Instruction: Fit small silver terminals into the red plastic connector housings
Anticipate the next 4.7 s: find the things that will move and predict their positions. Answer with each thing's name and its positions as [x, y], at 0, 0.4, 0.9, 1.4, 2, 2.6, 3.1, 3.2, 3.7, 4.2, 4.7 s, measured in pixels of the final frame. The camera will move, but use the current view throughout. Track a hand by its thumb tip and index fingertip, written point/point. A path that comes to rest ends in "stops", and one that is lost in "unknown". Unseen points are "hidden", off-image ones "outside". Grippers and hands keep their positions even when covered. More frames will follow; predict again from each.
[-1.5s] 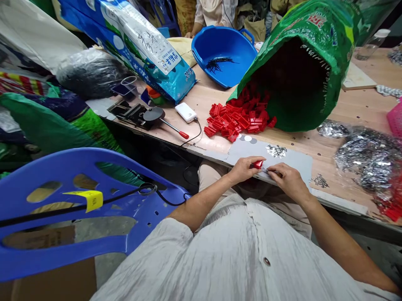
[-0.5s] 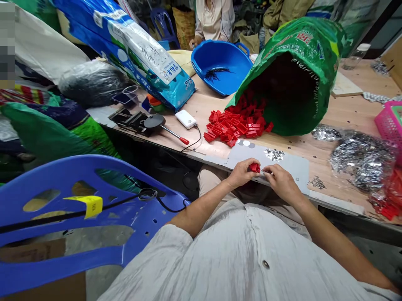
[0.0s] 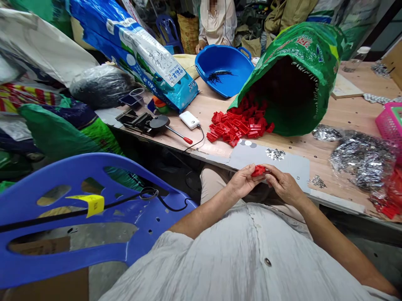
red plastic connector housing: [259, 171] [261, 175] [247, 184] hidden hidden hidden hidden hidden hidden hidden hidden
red plastic connector housing: hidden hidden hidden hidden [249, 148] [255, 170] [261, 173] [262, 173] [260, 173] [261, 173] [264, 177]
small yellow-handled screwdriver: hidden hidden hidden hidden [261, 151] [269, 175] [334, 182] [333, 181] [341, 183] [348, 183] [295, 174]
small metal spring clip: hidden hidden hidden hidden hidden hidden hidden hidden hidden [334, 178] [278, 174]
left hand: [256, 165]/[257, 169] [258, 167]/[260, 170] [256, 187]/[252, 182] [247, 190]/[244, 186] [251, 183]/[256, 182] [259, 172]/[257, 168] [265, 176]/[262, 167] [265, 176]/[262, 167] [261, 175]/[259, 163] [263, 178]/[262, 161] [267, 181]/[267, 166]
right hand: [267, 175]/[260, 166] [269, 173]/[262, 171] [262, 160]/[260, 158] [256, 133]/[257, 125] [253, 152]/[252, 151] [268, 177]/[264, 170] [327, 182]/[325, 180] [325, 181]/[323, 180] [334, 182]/[330, 180] [335, 179]/[337, 177] [283, 175]/[282, 175]

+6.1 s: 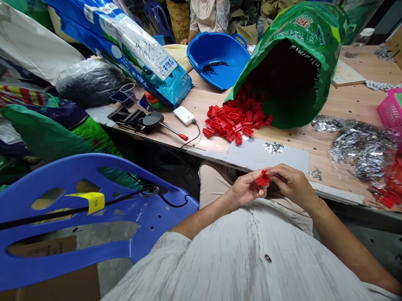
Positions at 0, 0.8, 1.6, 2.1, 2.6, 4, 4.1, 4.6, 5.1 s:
red plastic connector housing: [262, 180] [263, 183] [264, 171] [265, 169] [266, 175] [250, 163] [250, 163] [250, 163] [254, 163]
small yellow-handled screwdriver: [276, 176] [278, 175] [283, 166] [287, 166] [284, 170] [290, 140] [290, 140] [289, 141] [276, 160]
left hand: [262, 173]/[269, 174] [265, 176]/[269, 170] [266, 177]/[268, 166] [270, 176]/[269, 166] [271, 183]/[270, 172] [252, 166]/[250, 154] [252, 166]/[250, 154] [253, 166]/[250, 152] [261, 169]/[259, 156]
right hand: [271, 177]/[264, 176] [269, 179]/[274, 178] [272, 171]/[278, 169] [273, 170]/[276, 165] [273, 175]/[274, 169] [283, 144]/[283, 144] [283, 143]/[283, 143] [283, 144]/[283, 143] [264, 163]/[268, 162]

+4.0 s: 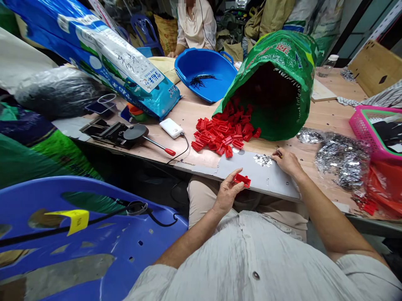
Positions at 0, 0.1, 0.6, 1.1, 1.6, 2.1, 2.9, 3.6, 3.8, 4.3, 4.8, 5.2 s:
small yellow-handled screwdriver: [279, 153] [279, 153] [279, 154] [268, 176] [268, 177] [269, 178] [265, 186] [261, 181] [260, 182] [257, 182] [257, 182] hidden
left hand: [244, 183]/[242, 170] [244, 184]/[242, 170] [245, 183]/[241, 168] [254, 187]/[251, 173] [253, 185]/[249, 169] [252, 185]/[249, 170] [253, 186]/[253, 171] [252, 184]/[251, 174] [251, 184]/[252, 174] [251, 184]/[253, 174] [250, 185]/[251, 176] [249, 180]/[247, 180]
right hand: [273, 156]/[273, 156] [272, 155]/[273, 155] [274, 157]/[273, 156] [256, 180]/[260, 177] [258, 180]/[259, 180] [260, 183]/[260, 182] [259, 191]/[256, 190] [261, 184]/[254, 179] [259, 184]/[253, 182] [258, 184]/[253, 183] [257, 184]/[253, 182] [261, 189]/[255, 178]

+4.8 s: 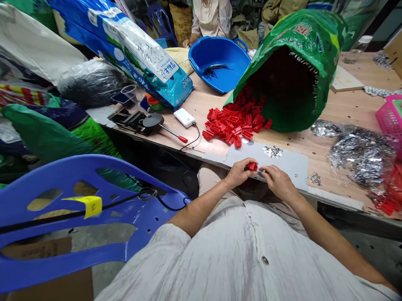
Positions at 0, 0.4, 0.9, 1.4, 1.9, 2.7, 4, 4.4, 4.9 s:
red plastic connector housing: [252, 166] [253, 169] [257, 174] [250, 185] hidden hidden hidden hidden hidden
red plastic connector housing: [237, 142] [237, 142] [237, 142] [237, 142] [236, 143] [245, 169] [260, 173] stops
small yellow-handled screwdriver: [264, 171] hidden hidden hidden hidden hidden [335, 177] [314, 174] [275, 176]
small metal spring clip: hidden hidden hidden hidden hidden hidden hidden [299, 173] [267, 174]
left hand: [257, 173]/[258, 164] [256, 167]/[254, 168] [256, 167]/[257, 170] [252, 177]/[248, 182] [249, 184]/[246, 178] [248, 168]/[247, 160] [261, 178]/[256, 169] [264, 180]/[259, 168] [267, 182]/[265, 170]
right hand: [264, 173]/[260, 171] [267, 177]/[262, 166] [266, 175]/[259, 169] [267, 168]/[260, 167] [243, 151]/[239, 143] [252, 177]/[248, 177] [327, 174]/[326, 174] [303, 173]/[303, 173] [270, 176]/[267, 176]

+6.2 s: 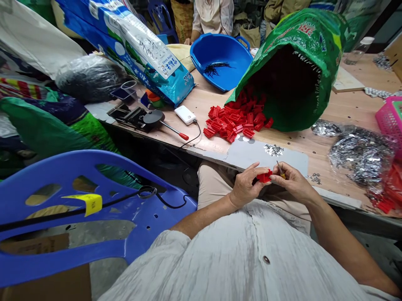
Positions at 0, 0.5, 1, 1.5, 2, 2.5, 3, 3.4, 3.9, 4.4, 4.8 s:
red plastic connector housing: [264, 176] [263, 181] [257, 179] [252, 169] [252, 168] [252, 169] [251, 165] [256, 165] [255, 165] stops
small yellow-handled screwdriver: [281, 171] [278, 175] [270, 174] [290, 147] [289, 146] [289, 144] [289, 152] [272, 165] [273, 166] [268, 169] [265, 169]
small silver terminal: hidden hidden hidden hidden hidden hidden [278, 153] [262, 168] [264, 170] hidden hidden
left hand: [270, 182]/[271, 172] [270, 188]/[269, 177] [261, 187]/[257, 175] [255, 175]/[251, 165] [256, 174]/[251, 165] [256, 175]/[252, 166] [254, 170]/[252, 156] [260, 172]/[258, 157] [257, 168]/[256, 155] [256, 170]/[258, 160] [256, 170]/[261, 161]
right hand: [271, 175]/[275, 175] [270, 180]/[273, 178] [265, 181]/[266, 177] [285, 149]/[285, 150] [283, 149]/[283, 148] [284, 147]/[285, 148] [279, 153]/[277, 153] [262, 168]/[264, 167] [266, 167]/[267, 169] [265, 171]/[261, 168] [264, 171]/[259, 170]

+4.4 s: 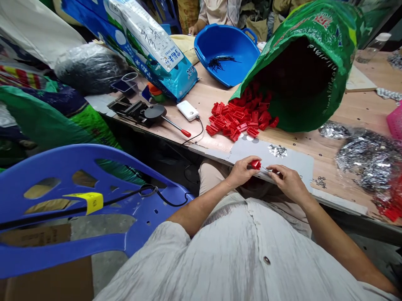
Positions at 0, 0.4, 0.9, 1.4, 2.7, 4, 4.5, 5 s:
red plastic connector housing: [234, 136] [234, 136] [234, 136] [234, 136] [234, 136] [261, 180] [264, 177] [262, 174]
small yellow-handled screwdriver: [273, 171] [269, 171] [266, 171] [272, 171] hidden hidden [339, 181] [337, 179]
left hand: [259, 171]/[262, 161] [259, 171]/[265, 163] [258, 170]/[263, 164] [259, 172]/[259, 162] [254, 181]/[248, 177] [262, 179]/[257, 171] [264, 179]/[264, 169] [265, 179]/[260, 169]
right hand: [269, 173]/[265, 169] [268, 173]/[262, 171] [266, 172]/[262, 172] [270, 173]/[266, 170] [262, 158]/[259, 154] [270, 186]/[266, 182] [329, 179]/[327, 177] [328, 178]/[328, 177]

